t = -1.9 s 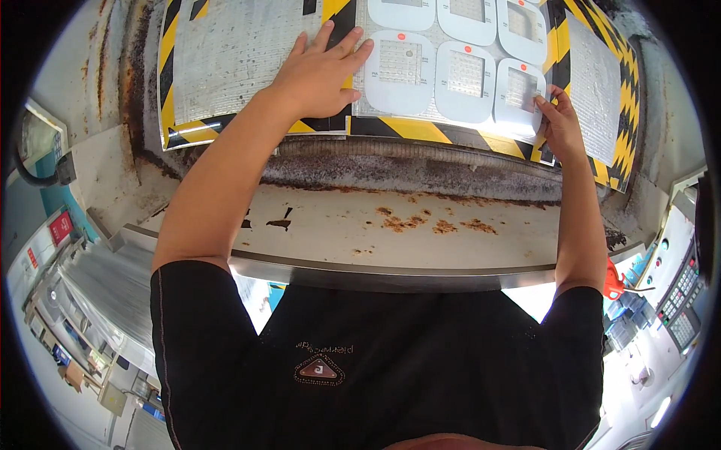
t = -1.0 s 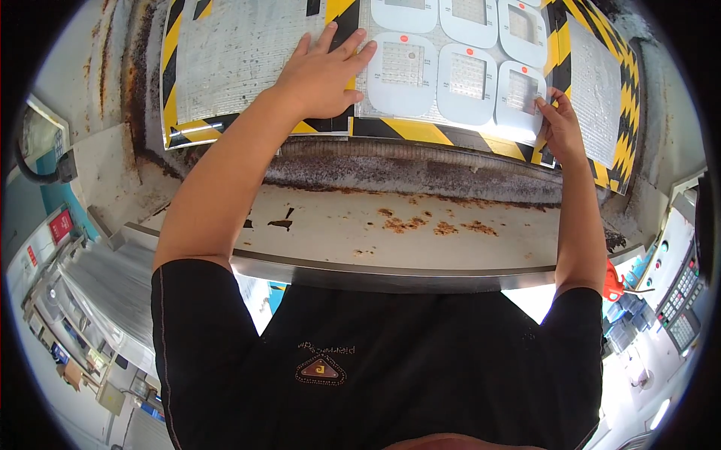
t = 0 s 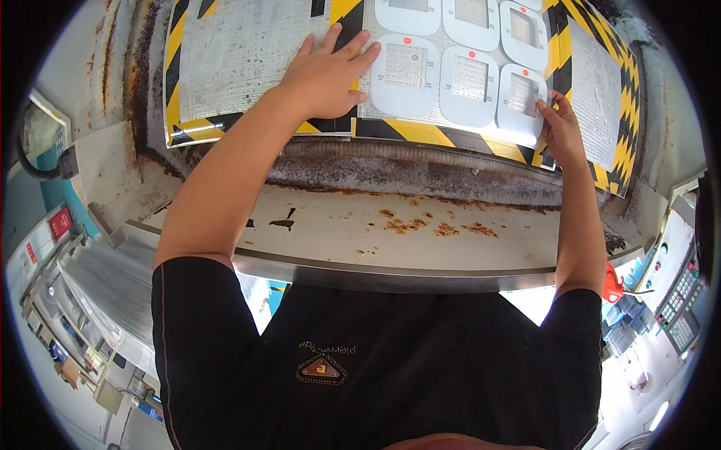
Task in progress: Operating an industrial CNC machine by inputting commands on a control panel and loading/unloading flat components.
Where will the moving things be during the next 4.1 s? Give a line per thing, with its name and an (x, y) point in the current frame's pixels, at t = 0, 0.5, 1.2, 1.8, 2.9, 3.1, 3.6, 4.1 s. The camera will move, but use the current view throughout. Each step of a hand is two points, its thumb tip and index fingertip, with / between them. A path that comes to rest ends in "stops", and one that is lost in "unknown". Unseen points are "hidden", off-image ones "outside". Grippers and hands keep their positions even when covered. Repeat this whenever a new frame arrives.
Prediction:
clear sheet printed with nine white panels: (462, 58) (468, 41) (467, 17) (467, 17) (466, 16) (465, 17) (460, 48) (457, 49)
left hand: (356, 91)/(374, 46) (362, 108)/(375, 41) unknown
right hand: (540, 101)/(543, 93) (542, 99)/(545, 92) (539, 102)/(543, 96) (539, 102)/(543, 95) (539, 102)/(542, 96) (537, 103)/(539, 97) (516, 107)/(544, 82) (512, 106)/(542, 80)

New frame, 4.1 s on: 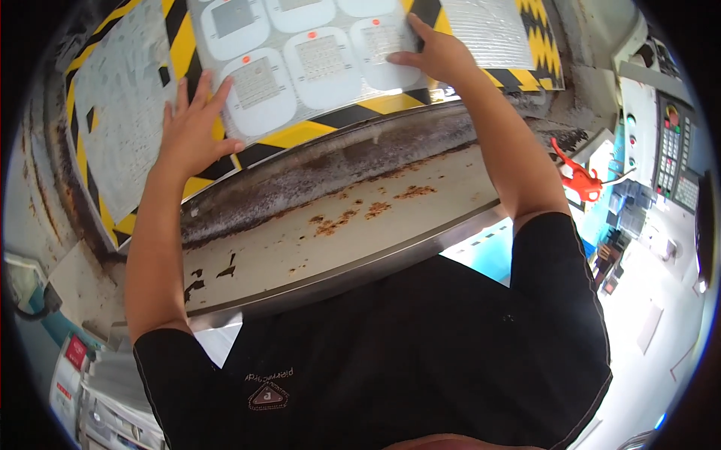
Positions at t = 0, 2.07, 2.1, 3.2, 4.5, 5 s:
clear sheet printed with nine white panels: (306, 36) outside outside (307, 23) (314, 37) (310, 31)

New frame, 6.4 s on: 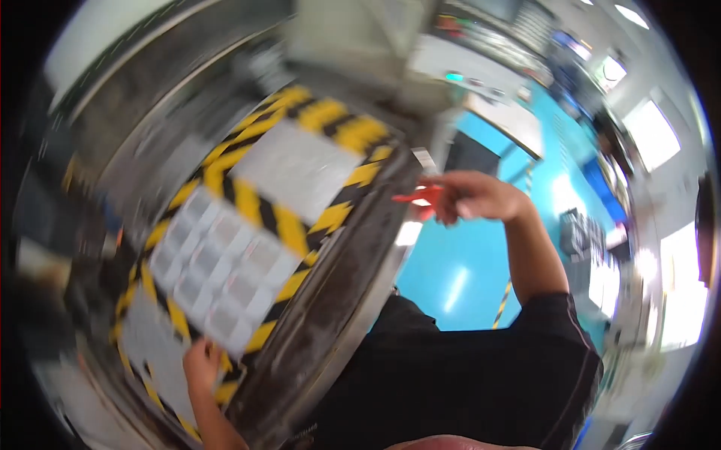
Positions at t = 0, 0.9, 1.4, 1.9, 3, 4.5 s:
left hand: (222, 349)/(213, 345) (294, 363)/(283, 365) (341, 371)/(323, 374) (516, 265)/(512, 268) (544, 167)/(542, 169) (525, 90)/(524, 93)
right hand: (463, 214)/(424, 180) (472, 242)/(471, 241) (527, 266)/(525, 267) (568, 279)/(565, 280) (576, 184)/(575, 187) (549, 100)/(549, 101)

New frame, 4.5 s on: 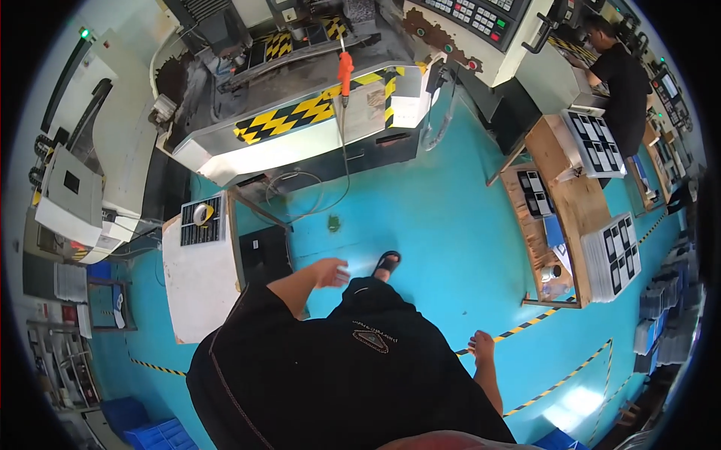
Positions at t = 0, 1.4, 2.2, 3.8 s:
left hand: (346, 265)/(347, 268) (530, 308)/(528, 306) (579, 326)/(575, 326) outside
right hand: (477, 332)/(474, 334) (487, 414)/(485, 414) (544, 404)/(539, 403) (566, 319)/(563, 318)

